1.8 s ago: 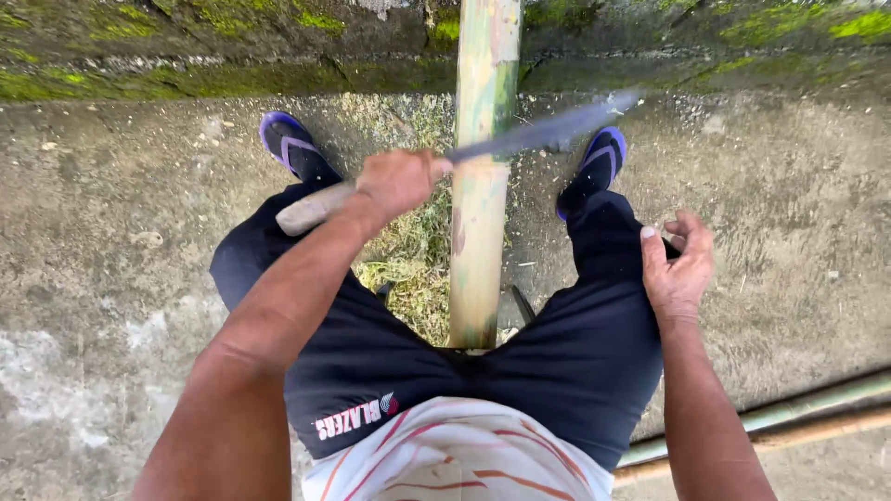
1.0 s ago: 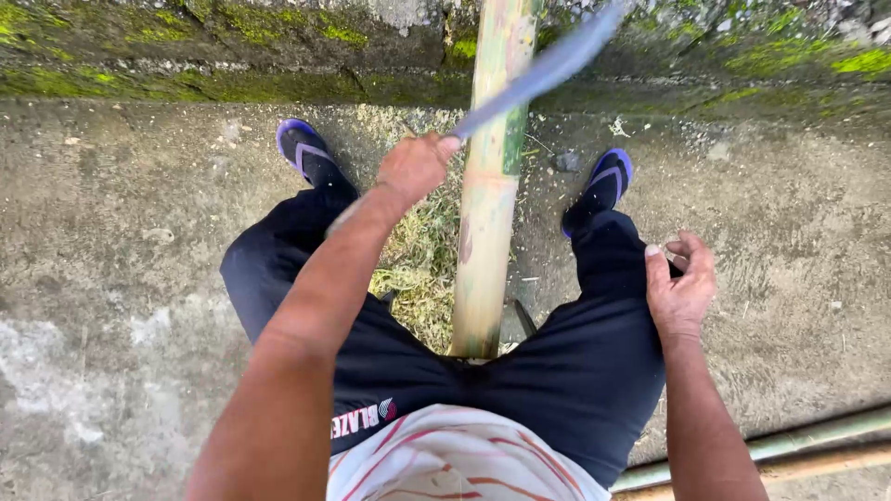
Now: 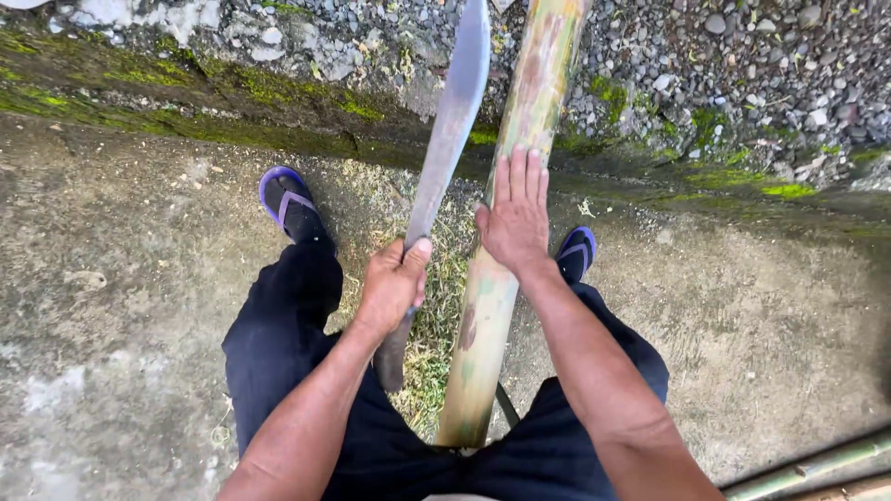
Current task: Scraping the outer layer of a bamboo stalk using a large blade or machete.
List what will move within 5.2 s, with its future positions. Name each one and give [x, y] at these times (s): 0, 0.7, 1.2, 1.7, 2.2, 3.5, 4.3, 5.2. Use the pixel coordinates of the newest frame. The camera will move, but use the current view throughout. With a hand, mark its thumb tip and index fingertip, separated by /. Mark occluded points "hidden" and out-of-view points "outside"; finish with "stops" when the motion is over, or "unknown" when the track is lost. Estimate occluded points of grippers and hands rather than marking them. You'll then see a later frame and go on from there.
machete with wooden handle: [429, 202] [451, 191] [475, 128] [477, 96] [482, 84] [500, 77] [530, 8] [516, 34]
left hand: [428, 244]/[422, 268] [443, 230]/[438, 239] [448, 145]/[437, 122] [482, 73]/[428, 69] [462, 36]/[421, 64] [491, 90]/[426, 86] [521, 20]/[443, 26] [517, 35]/[435, 47]
right hand: [479, 209]/[508, 158] [557, 130]/[533, 143] [614, 121]/[597, 130] [615, 126]/[597, 133] [626, 131]/[687, 119] [597, 101]/[618, 75] [623, 27]/outside [612, 50]/[624, 25]

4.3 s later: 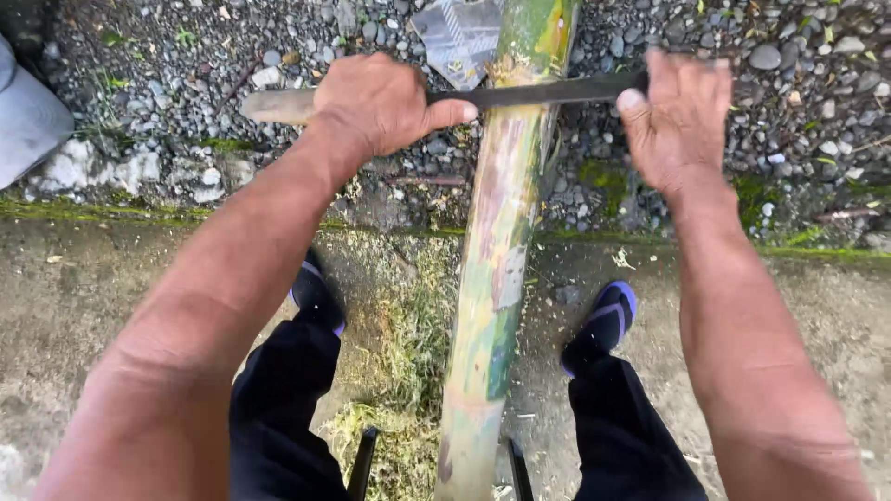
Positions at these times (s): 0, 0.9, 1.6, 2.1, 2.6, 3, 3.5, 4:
machete with wooden handle: [494, 97] [482, 127] [481, 107] [480, 163] [455, 253] [449, 227] [455, 227] [451, 197]
left hand: [474, 126]/[387, 136] [472, 142]/[380, 160] [471, 126]/[384, 134] [457, 180]/[396, 169] [427, 275]/[381, 240] [430, 249]/[378, 206] [432, 241]/[367, 234] [437, 227]/[366, 219]
right hand: [623, 102]/[656, 57] [611, 128]/[631, 86] [611, 102]/[631, 74] [599, 170]/[632, 126] [574, 261]/[610, 215] [583, 232]/[617, 189] [590, 233]/[613, 190] [581, 201]/[611, 159]

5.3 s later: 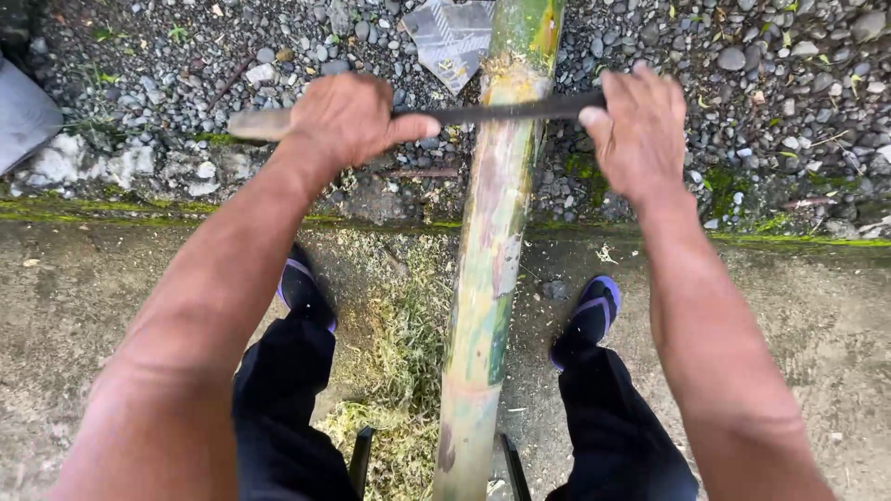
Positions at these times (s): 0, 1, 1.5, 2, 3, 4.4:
machete with wooden handle: [459, 114] [457, 95] [447, 127] [455, 152] [448, 200] [483, 119]
left hand: [437, 140]/[368, 133] [437, 127]/[369, 125] [446, 125]/[358, 130] [438, 138]/[363, 144] [426, 224]/[363, 222] [456, 149]/[383, 165]
right hand: [583, 115]/[609, 79] [582, 90]/[603, 58] [580, 127]/[590, 101] [585, 118]/[603, 85] [572, 202]/[596, 162] [598, 129]/[655, 66]

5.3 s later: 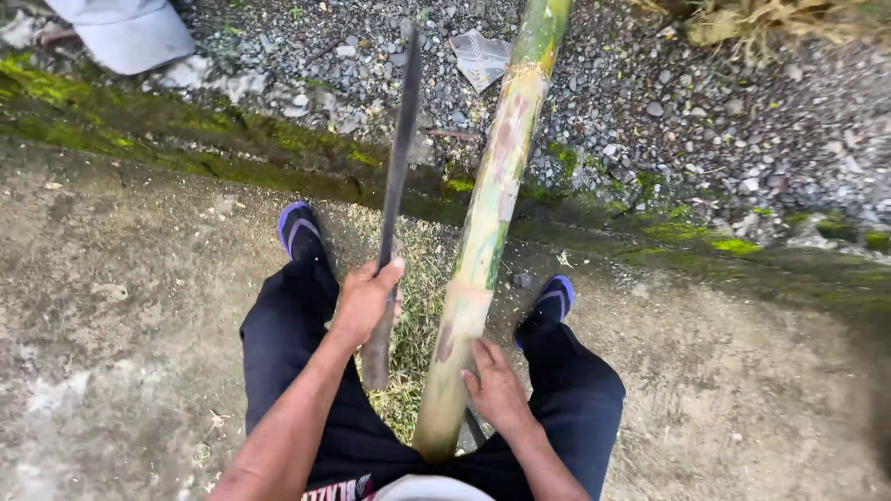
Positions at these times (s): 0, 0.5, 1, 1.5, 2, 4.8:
machete with wooden handle: [391, 206] [285, 272] [294, 281] [340, 253] [402, 215] [358, 101]
partly scraped green bamboo stalk: [496, 195] [496, 195] [496, 195] [496, 195] [476, 209] [462, 219]
left hand: [401, 261]/[401, 277] [336, 284]/[346, 298] [341, 290]/[344, 298] [370, 269]/[380, 284] [412, 263]/[417, 278] unknown
right hand: [463, 371]/[482, 334] [481, 407]/[492, 411] [466, 388]/[490, 350] [469, 341]/[494, 315] [472, 262]/[477, 257] [437, 273]/[453, 256]

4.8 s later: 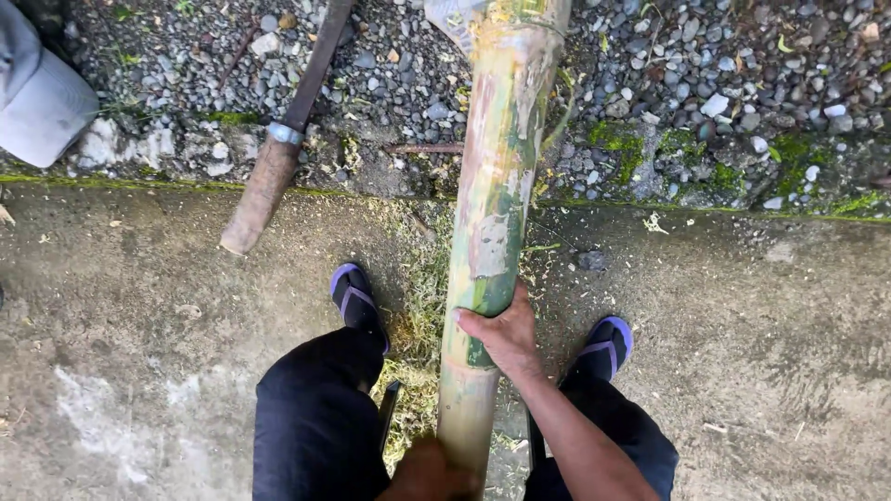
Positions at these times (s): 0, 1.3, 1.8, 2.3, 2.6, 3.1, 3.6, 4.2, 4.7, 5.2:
partly scraped green bamboo stalk: [490, 230] [498, 231] [504, 232] [501, 234] [501, 234] [498, 215] [482, 229] [483, 238] [498, 248] [530, 217]
right hand: [457, 315]/[485, 277] [546, 422]/[566, 390] outside [561, 409]/[562, 380] [546, 362]/[565, 331] [479, 378]/[465, 333] [443, 366]/[476, 333] [464, 367]/[478, 323] [475, 404]/[488, 351] [488, 399]/[509, 362]

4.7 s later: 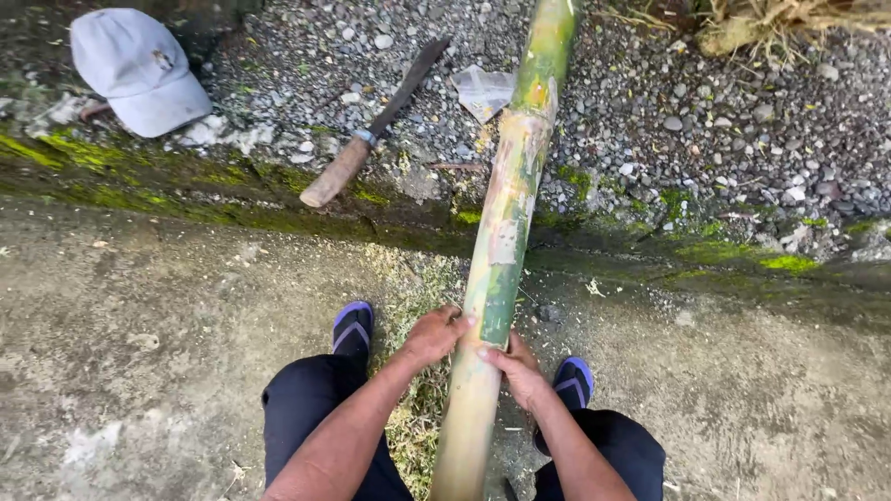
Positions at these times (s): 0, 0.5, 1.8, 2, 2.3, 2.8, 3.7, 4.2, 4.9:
machete with wooden handle: [379, 125] [379, 125] [379, 125] [379, 125] [379, 125] [379, 125] [462, 211] [517, 334] [470, 286]
partly scraped green bamboo stalk: [501, 237] [518, 229] [527, 240] [528, 241] [529, 213] [510, 223] stops
left hand: [471, 314]/[455, 310] [455, 383]/[443, 361] [462, 389]/[459, 383] [524, 419]/[512, 402] [516, 353]/[498, 351] [403, 192]/[392, 180] [450, 292]/[454, 280] [494, 385]/[491, 395] [449, 310]/[439, 331]
right hand: [481, 351]/[486, 328] [486, 364]/[499, 347] unknown

